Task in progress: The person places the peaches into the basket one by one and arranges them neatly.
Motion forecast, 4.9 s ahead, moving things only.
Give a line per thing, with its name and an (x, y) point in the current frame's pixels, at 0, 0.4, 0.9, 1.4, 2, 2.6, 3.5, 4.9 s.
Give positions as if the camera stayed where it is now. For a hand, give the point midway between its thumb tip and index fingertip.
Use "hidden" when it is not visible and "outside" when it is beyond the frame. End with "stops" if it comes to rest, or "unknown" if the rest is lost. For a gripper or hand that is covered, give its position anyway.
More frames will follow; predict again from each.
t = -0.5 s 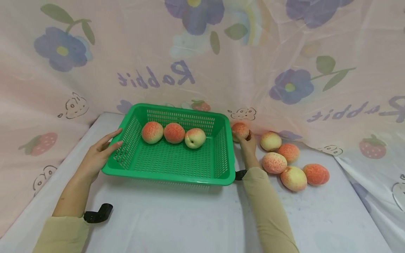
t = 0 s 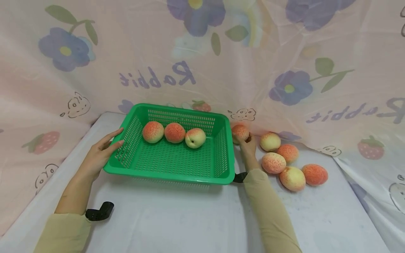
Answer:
red speckled peach: (240, 133) (240, 137) (240, 138) (243, 140) (245, 144) (238, 137) (214, 130) (180, 119)
right hand: (244, 133) (245, 137) (243, 138) (245, 139) (250, 142) (241, 135) (217, 128) (182, 117)

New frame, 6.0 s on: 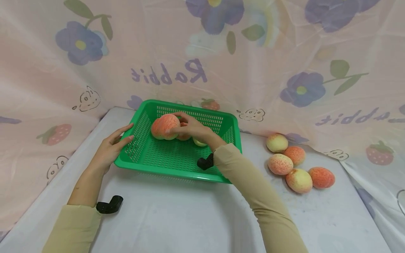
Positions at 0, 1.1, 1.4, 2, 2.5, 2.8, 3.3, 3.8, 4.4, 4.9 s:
red speckled peach: (168, 126) (156, 144) (152, 144) stops
right hand: (170, 123) (157, 141) (154, 140) (159, 135) (165, 131) (173, 128) (186, 129) (198, 131) (212, 139) (222, 143)

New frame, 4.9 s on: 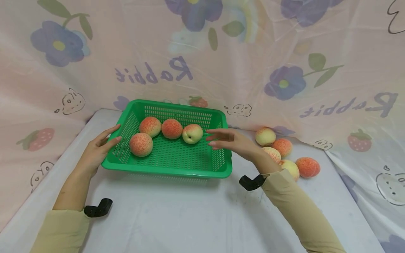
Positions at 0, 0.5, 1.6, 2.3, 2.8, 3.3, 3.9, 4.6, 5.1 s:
pale pink speckled peach: (272, 155) (272, 155) (272, 155) (272, 155) (272, 155) (267, 156) (265, 156) (262, 159) (259, 159)
right hand: (210, 139) (224, 142) (251, 149) (266, 147) (269, 146) (273, 144) (272, 146) (263, 152) (261, 156)

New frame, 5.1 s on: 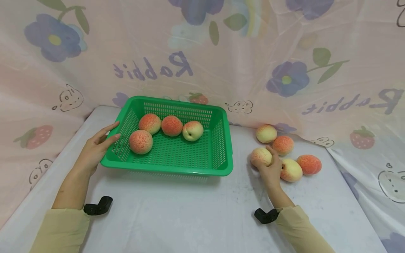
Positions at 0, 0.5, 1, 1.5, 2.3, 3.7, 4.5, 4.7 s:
pale pink speckled peach: (261, 157) (249, 156) (245, 153) (245, 144) (243, 133) (210, 117) (187, 121) (183, 123)
right hand: (263, 154) (252, 152) (248, 149) (249, 140) (246, 129) (211, 112) (185, 116) (180, 117)

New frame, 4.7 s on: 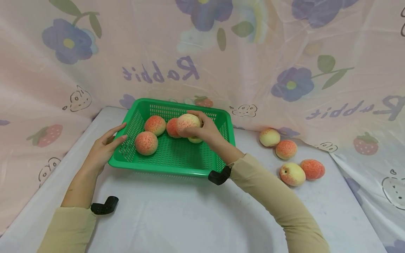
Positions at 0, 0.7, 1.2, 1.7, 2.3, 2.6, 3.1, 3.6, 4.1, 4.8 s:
pale pink speckled peach: (189, 126) (176, 130) (172, 136) (171, 142) (170, 144) (172, 144) (174, 143) (171, 143) (172, 142) (183, 148)
right hand: (186, 120) (173, 127) (168, 134) (166, 140) (168, 143) (172, 142) (175, 140) (173, 139) (178, 137) (187, 128)

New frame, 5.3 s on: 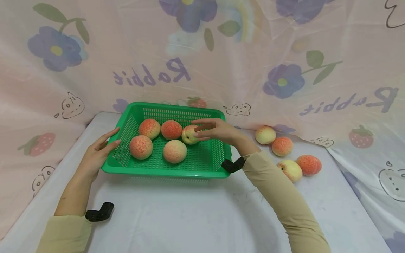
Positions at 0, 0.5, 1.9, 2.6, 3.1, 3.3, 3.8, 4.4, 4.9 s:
right hand: (194, 129) (208, 128) (233, 123) (241, 123) (250, 125) (254, 126) (263, 129) (270, 130) (267, 131)

